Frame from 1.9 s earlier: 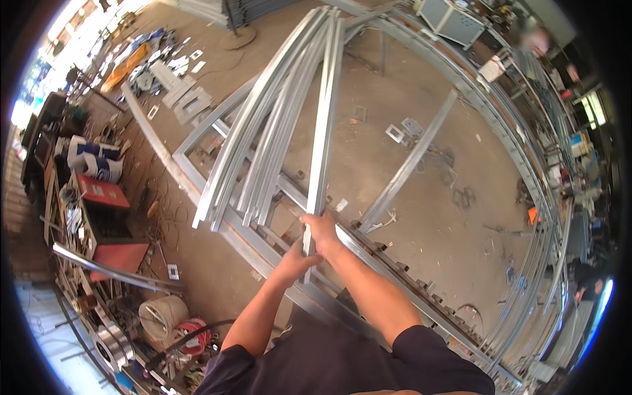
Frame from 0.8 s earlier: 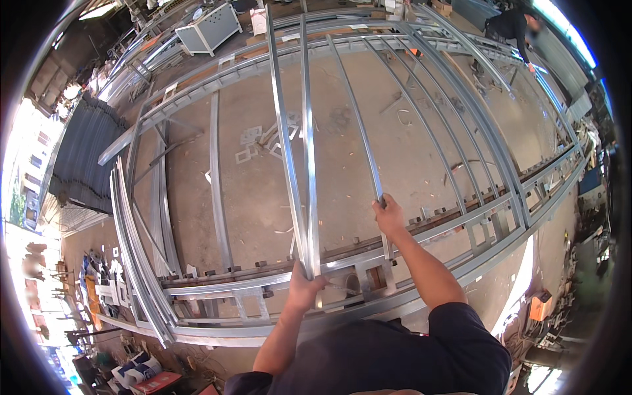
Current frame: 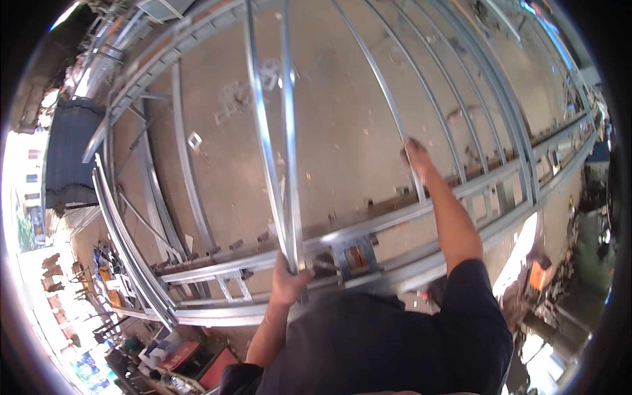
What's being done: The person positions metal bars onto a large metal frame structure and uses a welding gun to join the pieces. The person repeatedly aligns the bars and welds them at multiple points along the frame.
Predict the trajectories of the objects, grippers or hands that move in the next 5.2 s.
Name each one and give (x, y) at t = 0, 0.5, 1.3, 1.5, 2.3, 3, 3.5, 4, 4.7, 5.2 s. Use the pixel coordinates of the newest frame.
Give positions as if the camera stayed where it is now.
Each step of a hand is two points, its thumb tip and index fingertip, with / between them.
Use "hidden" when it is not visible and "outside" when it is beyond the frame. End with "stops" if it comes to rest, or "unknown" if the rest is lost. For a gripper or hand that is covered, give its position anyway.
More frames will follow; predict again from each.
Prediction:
square steel bar: (380, 79) (397, 121) (339, 77) stops
square steel bar: (290, 118) (295, 154) (298, 150) (311, 121) (345, 92) (324, 84) stops
square steel bar: (263, 118) (273, 150) (279, 152) (291, 124) (276, 133) (281, 131) (312, 136) (344, 148) (303, 95) (303, 95)
left hand: (310, 271)/(297, 255) (311, 265)/(298, 248) (320, 263)/(305, 245) (337, 251)/(326, 240) (313, 246)/(306, 249) (318, 215)/(308, 219) (340, 197)/(325, 197) (360, 170)/(344, 175) (201, 264)/(191, 262) (183, 298)/(165, 293)
right hand: (405, 141)/(402, 141) (403, 147)/(410, 125) (340, 181)/(338, 176) (319, 175)/(317, 180) (365, 136)/(372, 129) (340, 213)/(342, 194) (396, 232)/(399, 221) (398, 251)/(401, 239) (404, 233)/(405, 225) (268, 277)/(268, 270)

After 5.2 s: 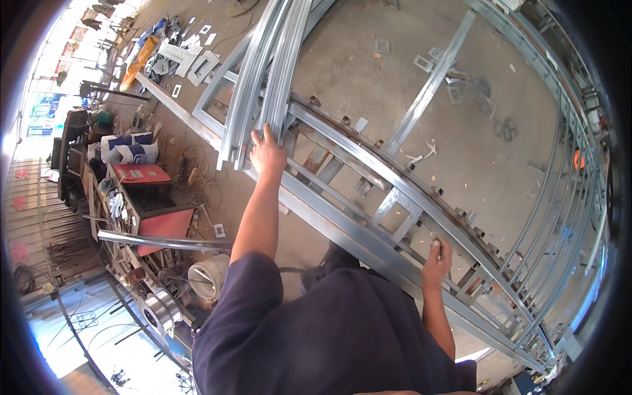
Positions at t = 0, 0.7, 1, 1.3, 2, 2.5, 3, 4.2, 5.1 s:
square steel bar: hidden (319, 50) (359, 49) (502, 121) (540, 166) (525, 195) (522, 209) (536, 158) (536, 158)
square steel bar: hidden (309, 51) (350, 46) (469, 69) (534, 141) (512, 161) (503, 180) (520, 144) (520, 144)
square steel bar: hidden hidden hidden hidden hidden hidden hidden (292, 51) (488, 96)
square steel bar: hidden hidden hidden hidden hidden hidden hidden (264, 55) (436, 53)
left hand: (279, 150)/(263, 123) (334, 175)/(333, 168) (355, 191)/(351, 179) (399, 205)/(393, 196) (461, 215)/(455, 207) (470, 201)/(464, 198) (486, 199)/(474, 194) (255, 135)/(249, 116) (384, 138)/(380, 138)
right hand: (435, 244)/(437, 238) (314, 122)/(318, 125) (347, 135)/(351, 135) (455, 190)/(460, 189) (489, 210)/(494, 210) (497, 211)/(500, 216) (499, 213)/(500, 219) (286, 114)/(302, 107) (449, 162)/(464, 164)

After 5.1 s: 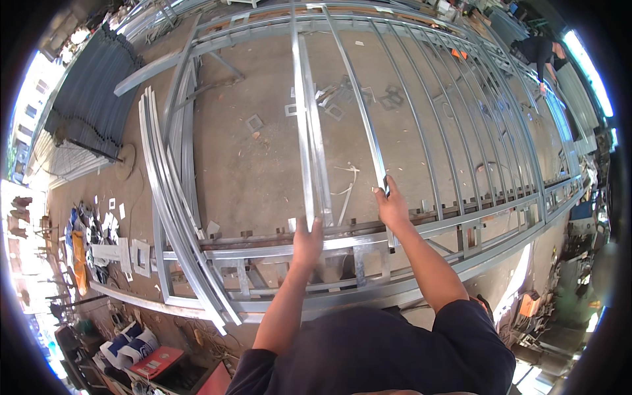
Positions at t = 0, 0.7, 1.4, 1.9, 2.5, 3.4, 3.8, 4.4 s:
square steel bar: (365, 123) (393, 123) (404, 158) (397, 159) (369, 112) stops
square steel bar: (302, 123) (350, 123) (362, 160) (364, 163) (353, 118) stops
square steel bar: hidden hidden hidden hidden hidden (220, 164) (311, 119) (323, 124)
square steel bar: hidden hidden hidden hidden (168, 234) (141, 197) (251, 134) (269, 129)
left hand: (317, 221)/(314, 221) (358, 202)/(351, 205) (371, 187)/(354, 182) (383, 184)/(359, 178) (204, 282)/(186, 280) (194, 284)/(194, 289) (261, 217)/(258, 218) (276, 177)/(280, 185)
right hand: (376, 191)/(388, 177) (392, 187)/(400, 173) (397, 185)/(405, 182) (396, 184)/(404, 176) (242, 275)/(243, 260) (264, 250)/(274, 239) (321, 183)/(336, 172) (328, 188)/(340, 177)

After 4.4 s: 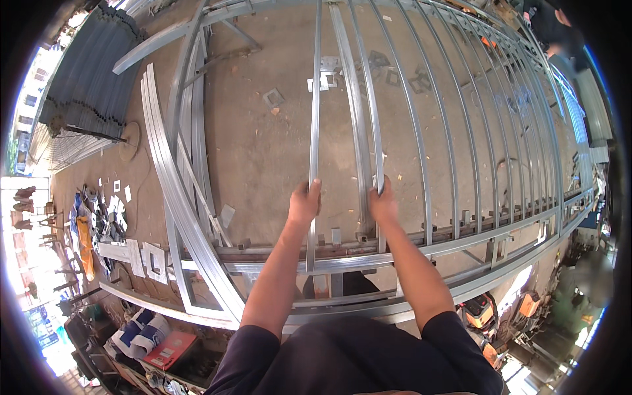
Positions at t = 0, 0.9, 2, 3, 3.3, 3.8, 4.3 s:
square steel bar: (374, 118) (394, 172) (385, 103) stops
square steel bar: (315, 123) (347, 172) (355, 107) stops
square steel bar: hidden hidden (209, 211) (310, 129) (314, 141) (318, 179) (324, 181)
square steel bar: hidden hidden (176, 229) (247, 139) (252, 150) (262, 177) (270, 182)
left hand: (317, 179)/(320, 186) (350, 171)/(351, 181) (205, 284)/(210, 287) (252, 191)/(253, 197) (254, 188)/(255, 194) (265, 174)/(264, 181) (269, 174)/(269, 181)
right hand: (372, 189)/(384, 177) (386, 188)/(396, 183) (235, 276)/(244, 266) (305, 210)/(323, 194) (304, 200)/(320, 186) (302, 187)/(315, 181) (307, 189)/(320, 186)

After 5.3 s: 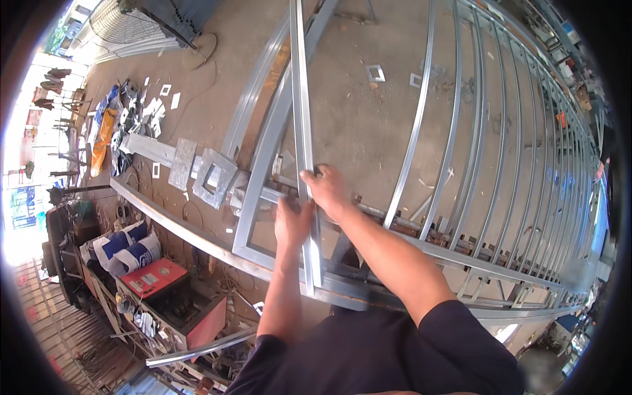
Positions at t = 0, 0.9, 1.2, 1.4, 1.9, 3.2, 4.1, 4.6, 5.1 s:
square steel bar: (305, 123) (404, 88) (393, 86) (393, 88) (382, 136) (340, 91) hidden hidden hidden
square steel bar: (298, 123) (332, 72) (335, 72) (333, 75) (325, 118) hidden hidden hidden hidden
left hand: (309, 204)/(293, 202) (317, 128)/(310, 132) (322, 120)/(314, 123) (323, 119)/(314, 122) (328, 120)/(322, 123) (337, 125)/(315, 115) (401, 316)/(395, 310) (428, 319)/(427, 312) (439, 342)/(438, 336)
right hand: (304, 170)/(318, 167) (392, 110)/(404, 104) (378, 118)/(395, 110) (377, 119)/(392, 112) (377, 117)/(390, 111) (401, 190)/(412, 171) (440, 331)/(443, 324) (369, 362)/(366, 358) (358, 384)/(354, 383)

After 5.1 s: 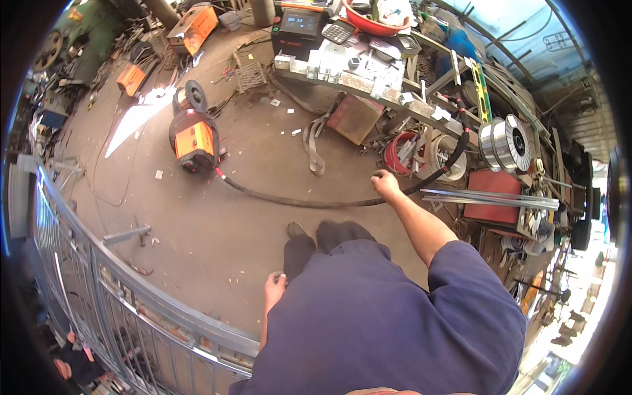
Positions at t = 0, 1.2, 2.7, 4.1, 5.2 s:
short square tube piece: hidden (372, 88) (228, 200) (86, 274) (103, 284)
bunch of short metal tube pieces: hidden hidden (284, 134) (95, 183) (75, 187)
left hand: (284, 274)/(282, 273) (380, 89)/(365, 74) (223, 203)/(214, 201) (83, 274)/(86, 275) (103, 282)/(102, 289)
right hand: (374, 179)/(376, 173) (380, 87)/(370, 91) (281, 126)/(279, 128) (89, 182)/(97, 182) (70, 186)/(77, 185)

